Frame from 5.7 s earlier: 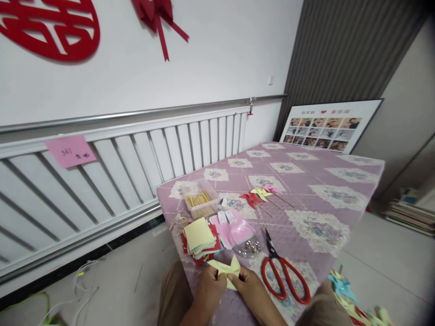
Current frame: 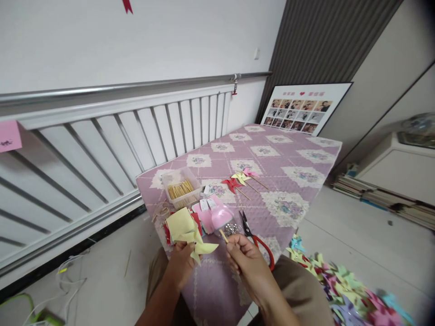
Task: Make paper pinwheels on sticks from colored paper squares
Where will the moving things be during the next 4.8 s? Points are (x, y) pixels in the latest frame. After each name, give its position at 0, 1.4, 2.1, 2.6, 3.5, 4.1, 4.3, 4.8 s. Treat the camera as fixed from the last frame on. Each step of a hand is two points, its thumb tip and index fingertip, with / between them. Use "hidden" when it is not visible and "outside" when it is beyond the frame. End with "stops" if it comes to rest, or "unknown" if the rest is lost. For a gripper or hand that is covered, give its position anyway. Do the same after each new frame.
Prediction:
yellow paper pinwheel: (197, 244) (206, 262) (202, 256) (208, 255) (200, 260) stops
wooden stick: (226, 242) (223, 253) (226, 254) (214, 250) (204, 257) stops
left hand: (196, 242)/(194, 239) (205, 257)/(203, 258) (200, 253)/(200, 249) (203, 251)/(204, 250) (197, 257)/(196, 257) stops
right hand: (227, 240)/(228, 246) (222, 249)/(225, 256) (223, 245)/(225, 254) (215, 252)/(216, 261) (203, 259)/(207, 266) stops

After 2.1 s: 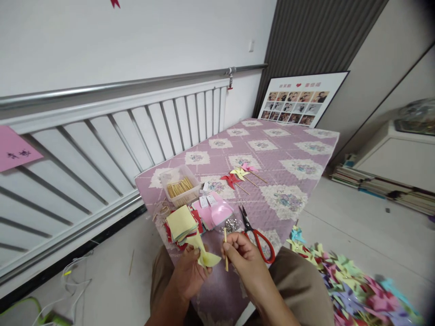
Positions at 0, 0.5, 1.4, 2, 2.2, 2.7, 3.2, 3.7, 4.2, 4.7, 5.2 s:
yellow paper pinwheel: (203, 253) (207, 251) (200, 257) (200, 258) (200, 258) (199, 256) (203, 254) (205, 251) (209, 241) (211, 240) (210, 238)
wooden stick: (226, 249) (214, 246) (204, 254) (204, 255) (204, 255) (204, 253) hidden hidden hidden hidden hidden
left hand: (200, 249)/(200, 245) (202, 247)/(203, 247) (197, 253)/(196, 253) (198, 254)/(196, 254) (199, 253)/(196, 254) (198, 251)/(197, 251) (200, 248)/(199, 249) (202, 246)/(203, 245) (207, 240)/(207, 234) (211, 237)/(211, 236) unknown
right hand: (222, 240)/(225, 249) (215, 248)/(216, 256) (203, 255)/(207, 262) (204, 256)/(208, 263) (204, 256)/(207, 263) (203, 256)/(207, 263) (204, 256)/(207, 261) (204, 255)/(210, 260) (210, 246)/(213, 254) (210, 246)/(212, 247) (209, 243)/(210, 244)

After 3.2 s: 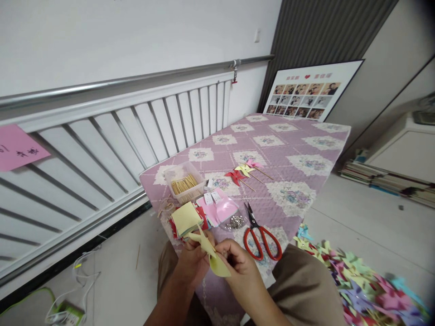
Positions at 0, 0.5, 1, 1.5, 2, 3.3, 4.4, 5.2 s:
yellow paper pinwheel: (211, 252) (213, 248) (216, 239) (218, 237) (217, 235) (215, 234) (208, 244) (209, 251)
left hand: (207, 246)/(207, 246) (210, 244)/(211, 243) (215, 238)/(214, 231) (219, 235)/(218, 233) unknown
right hand: (212, 254)/(215, 258) (212, 253)/(217, 257) (217, 244)/(221, 251) (217, 244)/(219, 244) (216, 241)/(217, 242) (215, 241)/(216, 242) (213, 248)/(215, 254) (213, 253)/(214, 261)

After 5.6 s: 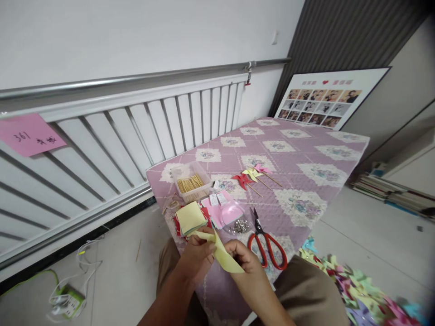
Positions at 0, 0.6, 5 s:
yellow paper pinwheel: (218, 248) (219, 238) (234, 187)
left hand: (216, 246)/(213, 242) (220, 238)/(219, 233) (221, 257)/(226, 253)
right hand: (218, 257)/(224, 261) (219, 248)/(221, 250) (223, 254)/(219, 257)

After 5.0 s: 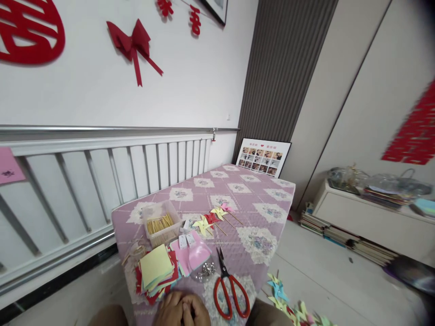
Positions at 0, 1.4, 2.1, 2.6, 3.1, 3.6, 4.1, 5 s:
yellow paper square with slits: (156, 265) (156, 265) (156, 265) (155, 262) (158, 260) (164, 273) (173, 302) (176, 316)
left hand: (183, 309)/(190, 304) (156, 282)/(160, 277) (153, 275)/(154, 269) (152, 272)/(155, 271) (147, 263)/(151, 261) (143, 262)/(147, 260) (168, 299)/(170, 294) (169, 293)/(168, 299)
right hand: (185, 302)/(181, 308) (181, 300)/(178, 301) (180, 301)/(177, 303) (180, 302)/(177, 304) (181, 301)/(177, 304) (181, 301)/(178, 301) (192, 293)/(192, 283) (184, 299)/(186, 302)

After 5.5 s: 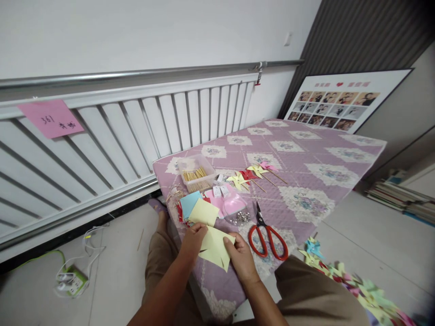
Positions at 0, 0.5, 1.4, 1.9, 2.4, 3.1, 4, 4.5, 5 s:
yellow paper square with slits: (217, 247) (214, 254) (221, 255) stops
yellow paper square with slits: (204, 213) (204, 213) (208, 216) (207, 218) (203, 214) (194, 207) stops
left hand: (207, 228)/(207, 234) (212, 229)/(210, 236) (201, 210)/(202, 205) (214, 206)/(213, 204) (207, 200)/(207, 204) (190, 192)/(191, 197) (211, 235)/(210, 233) (212, 234)/(213, 238) (212, 234)/(213, 238)
right hand: (224, 237)/(225, 239) (238, 231)/(231, 233) (228, 234)/(231, 242) (227, 234)/(230, 241) (227, 234)/(230, 241) (227, 234)/(230, 241) (230, 232)/(232, 239) (228, 233)/(228, 239) (226, 233)/(229, 242)

